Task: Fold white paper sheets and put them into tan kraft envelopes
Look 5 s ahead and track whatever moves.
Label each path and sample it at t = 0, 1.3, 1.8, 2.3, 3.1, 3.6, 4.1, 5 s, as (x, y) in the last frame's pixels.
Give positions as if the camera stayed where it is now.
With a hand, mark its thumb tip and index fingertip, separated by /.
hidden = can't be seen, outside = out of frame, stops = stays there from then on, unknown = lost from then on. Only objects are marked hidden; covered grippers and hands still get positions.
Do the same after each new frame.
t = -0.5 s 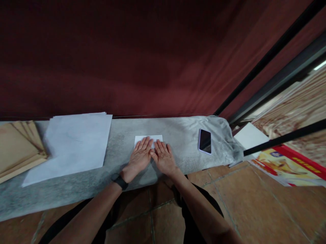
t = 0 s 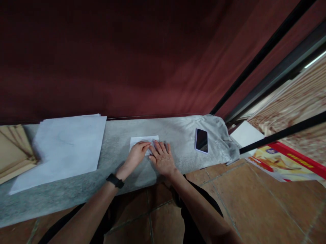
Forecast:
tan kraft envelope: (7, 150) (7, 150) outside outside (134, 146) (139, 157) (153, 159) (138, 157)
left hand: (148, 145)/(151, 144) (110, 145)/(113, 141) unknown
right hand: (149, 157)/(149, 146) (147, 161)/(147, 150) (147, 162)/(146, 151) (146, 157)/(146, 148) (153, 148)/(151, 148) (158, 154)/(156, 154) unknown

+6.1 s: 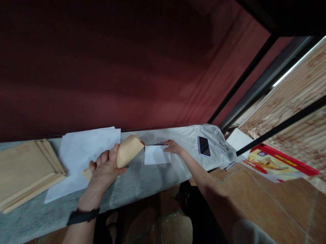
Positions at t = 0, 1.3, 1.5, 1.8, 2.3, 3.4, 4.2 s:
folded white paper: hidden (187, 150) (188, 151) (187, 153) (183, 143) (183, 144) hidden
tan kraft envelope: (117, 157) (150, 154) (149, 154) (152, 155) (155, 152) (163, 152) (166, 136)
left hand: (124, 165)/(116, 146) (147, 162)/(149, 146) (148, 162)/(150, 145) (150, 164)/(154, 147) (155, 161)/(152, 143) (162, 163)/(157, 144) (160, 152)/(143, 140)

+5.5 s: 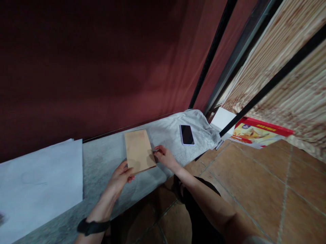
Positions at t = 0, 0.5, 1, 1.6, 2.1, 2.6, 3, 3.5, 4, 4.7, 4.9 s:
tan kraft envelope: (139, 150) (140, 153) (143, 153) (143, 153) (143, 153) (144, 151) (143, 152) (143, 151) (137, 156) (143, 161) (141, 160)
left hand: (137, 169)/(134, 162) (133, 167)/(130, 160) (144, 143)/(145, 136) (147, 166)/(149, 154) (141, 174)/(144, 168) (137, 172)/(135, 162) (137, 171)/(131, 160) (138, 167)/(131, 161) unknown
right hand: (156, 153)/(154, 150) (143, 164)/(142, 153) (143, 164)/(142, 153) (154, 154)/(147, 154) (156, 157)/(149, 156) (139, 193)/(140, 172) (137, 189)/(141, 170) (137, 188)/(141, 169) (147, 176)/(143, 168) (153, 174)/(150, 180) (155, 174)/(152, 174)

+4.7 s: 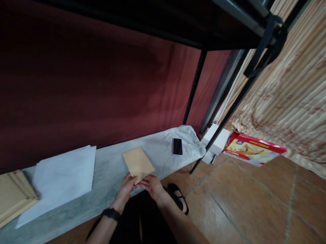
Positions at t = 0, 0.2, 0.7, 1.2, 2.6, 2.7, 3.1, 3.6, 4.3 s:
tan kraft envelope: (138, 164) (137, 163) (137, 163) (137, 163) (141, 158) (143, 158) (155, 152) (162, 146) (160, 147)
left hand: (139, 177)/(138, 175) (137, 176)/(135, 175) (135, 169)/(134, 163) (142, 156)/(142, 151) (139, 173)/(136, 169) (141, 172)/(139, 168) (153, 164)/(151, 159) (163, 156)/(162, 153) (158, 167)/(159, 162)
right hand: (144, 175)/(142, 180) (146, 175)/(144, 176) (142, 185)/(141, 174) (141, 187)/(142, 174) (153, 167)/(152, 165) (155, 165)/(154, 164) (167, 160)/(164, 157) (165, 163)/(164, 154) (160, 158)/(160, 153)

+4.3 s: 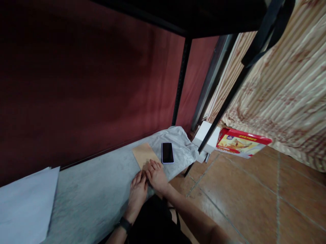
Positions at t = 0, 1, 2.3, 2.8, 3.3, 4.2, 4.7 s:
white paper sheet: (21, 211) (21, 211) (21, 211) (21, 211) (21, 211) (57, 220) (102, 199)
left hand: (145, 182)/(147, 175) (131, 201)/(133, 189) unknown
right hand: (147, 172)/(146, 165) (143, 167)/(147, 157) unknown

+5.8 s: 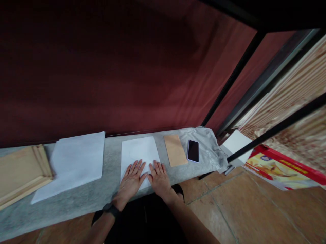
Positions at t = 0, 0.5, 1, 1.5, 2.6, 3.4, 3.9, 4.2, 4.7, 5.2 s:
white paper sheet: (140, 162) (140, 162) (140, 162) (140, 162) (140, 162) (139, 169) stops
left hand: (145, 175)/(145, 164) (150, 159)/(150, 151) (142, 145)/(141, 139) (142, 187)/(145, 173) (128, 191)/(133, 183) (116, 191)/(122, 184) (116, 184)/(122, 176) (117, 185)/(122, 179) (117, 188)/(124, 182) (119, 181)/(121, 178)

